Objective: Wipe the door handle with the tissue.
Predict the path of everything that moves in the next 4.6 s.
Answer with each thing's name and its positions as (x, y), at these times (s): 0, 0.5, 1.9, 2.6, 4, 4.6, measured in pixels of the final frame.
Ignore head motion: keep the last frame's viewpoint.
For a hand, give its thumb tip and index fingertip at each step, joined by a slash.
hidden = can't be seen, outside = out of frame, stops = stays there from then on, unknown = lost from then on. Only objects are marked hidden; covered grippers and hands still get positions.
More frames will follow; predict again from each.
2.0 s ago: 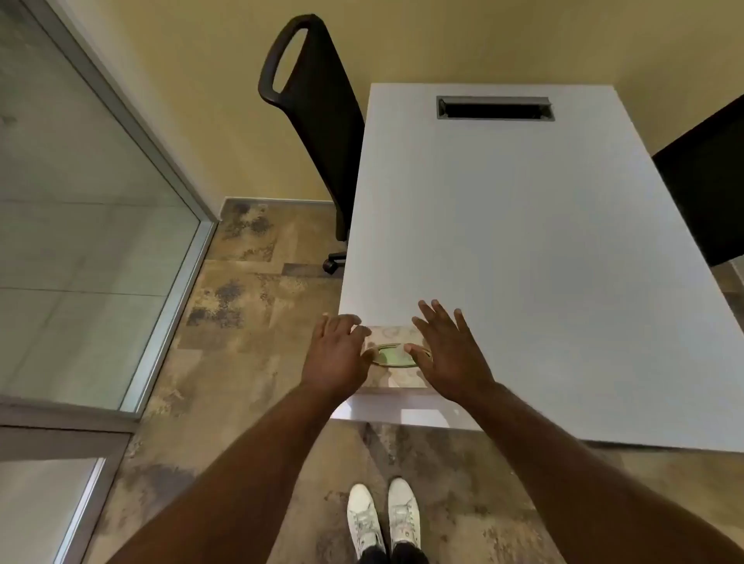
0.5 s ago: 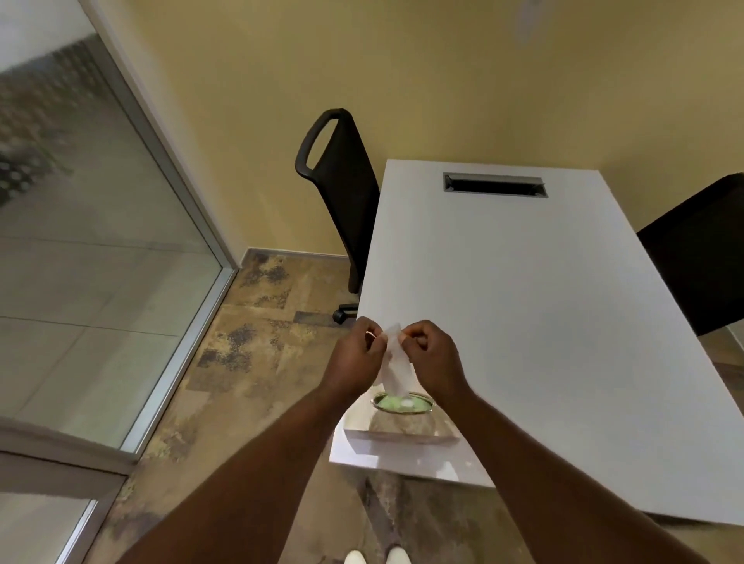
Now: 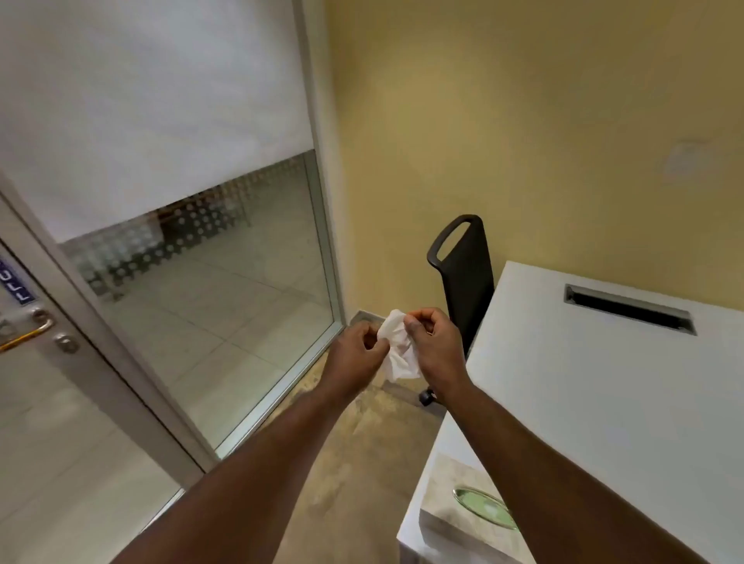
white tissue: (399, 345) (229, 303) (22, 279) (32, 305) (49, 325) (31, 321)
left hand: (386, 342)/(387, 342) (199, 297)/(207, 294) outside outside stops
right hand: (409, 319)/(410, 318) (238, 272)/(235, 278) (23, 269)/(21, 267) (21, 311)/(32, 305) (31, 318)/(39, 323) (46, 324)/(29, 320)

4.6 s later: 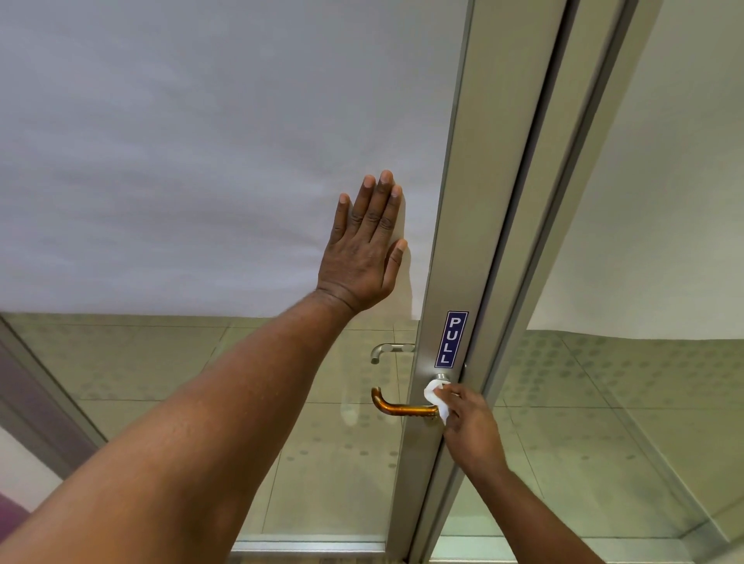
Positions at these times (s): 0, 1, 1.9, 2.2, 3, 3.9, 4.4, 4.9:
white tissue: (437, 397) (422, 404) (384, 399) (380, 388) (405, 384) (372, 391) (381, 403) (423, 404)
right hand: (447, 411)/(436, 393) (421, 425)/(421, 405) (366, 401)/(381, 403) (368, 384)/(384, 398) (410, 380)/(401, 372) (375, 388)/(373, 384) (379, 401)/(389, 398) (430, 405)/(432, 401)

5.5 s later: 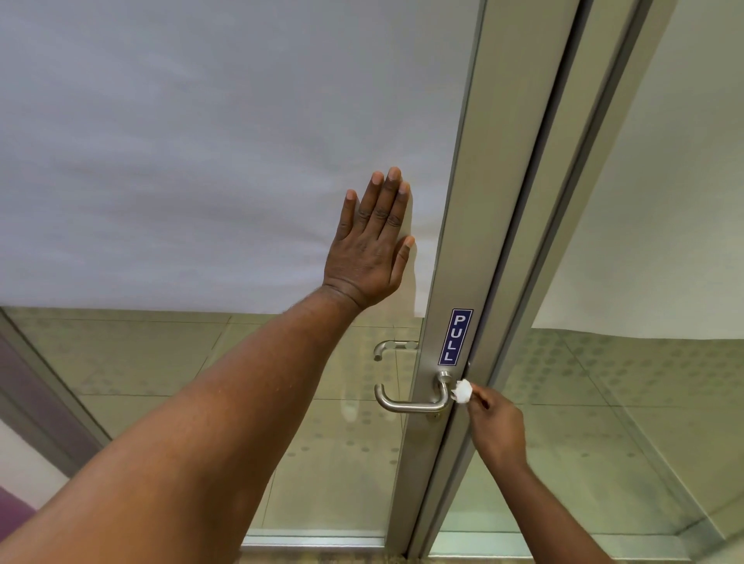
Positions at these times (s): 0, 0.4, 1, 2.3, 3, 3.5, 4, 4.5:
white tissue: (462, 392) (444, 392) (435, 406) (367, 413) (413, 428) (424, 439) (448, 412) (445, 388)
right hand: (472, 400)/(462, 383) (448, 386)/(437, 390) (442, 415)/(434, 405) (362, 422)/(355, 412) (417, 445)/(416, 436) (428, 437)/(426, 429) (464, 412)/(453, 404) (449, 384)/(442, 393)

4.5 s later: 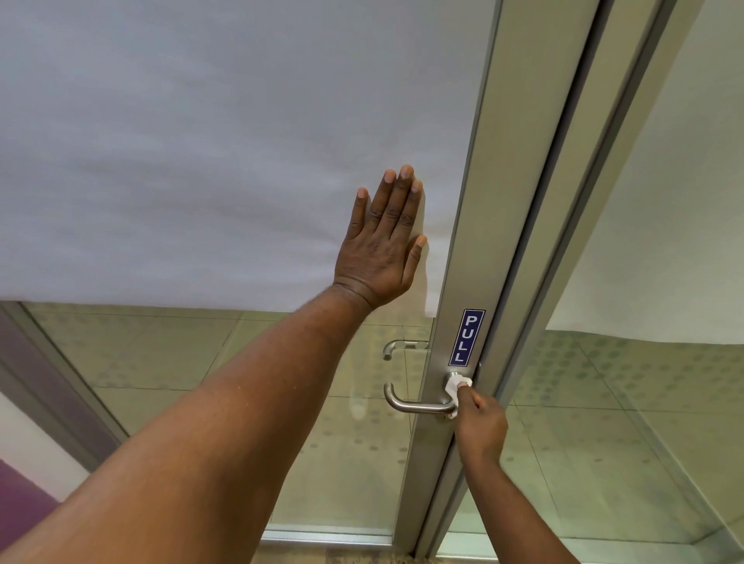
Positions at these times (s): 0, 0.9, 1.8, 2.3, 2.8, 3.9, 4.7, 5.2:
white tissue: (456, 388) (446, 409) (395, 425) (372, 408) (420, 370) (400, 404) (447, 386) (462, 396)
right hand: (459, 385)/(452, 394) (455, 396)/(445, 395) (405, 418)/(403, 413) (373, 405)/(372, 392) (427, 387)/(425, 365) (419, 434)/(401, 417) (469, 424)/(445, 386) (468, 426)/(464, 396)

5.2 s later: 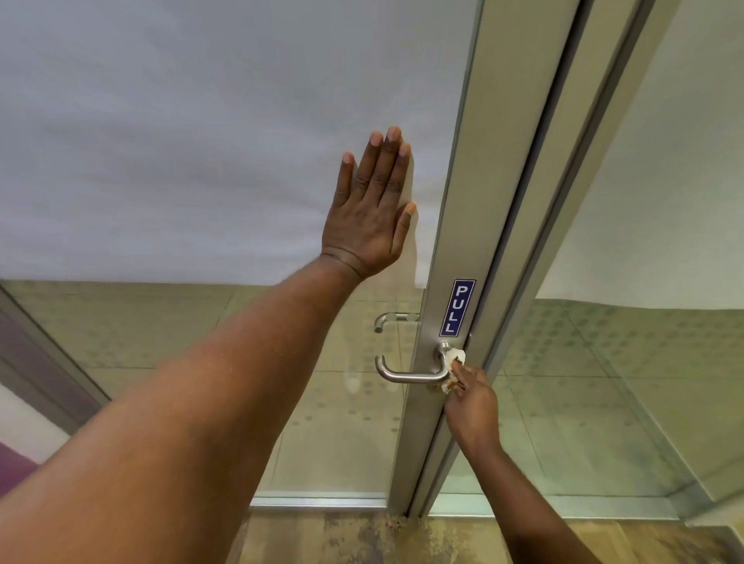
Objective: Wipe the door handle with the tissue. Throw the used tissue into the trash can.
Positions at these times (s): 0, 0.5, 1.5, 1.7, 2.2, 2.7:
white tissue: (452, 366) (409, 397) (351, 412) (307, 434) (121, 519) outside
left hand: (406, 197)/(397, 140) (405, 198)/(394, 140) (346, 435)/(345, 401) (307, 448)/(311, 431) (116, 516)/(103, 512) outside
right hand: (458, 394)/(454, 365) (406, 405)/(411, 388) (361, 415)/(353, 400) (322, 440)/(315, 429) (117, 526)/(116, 507) outside

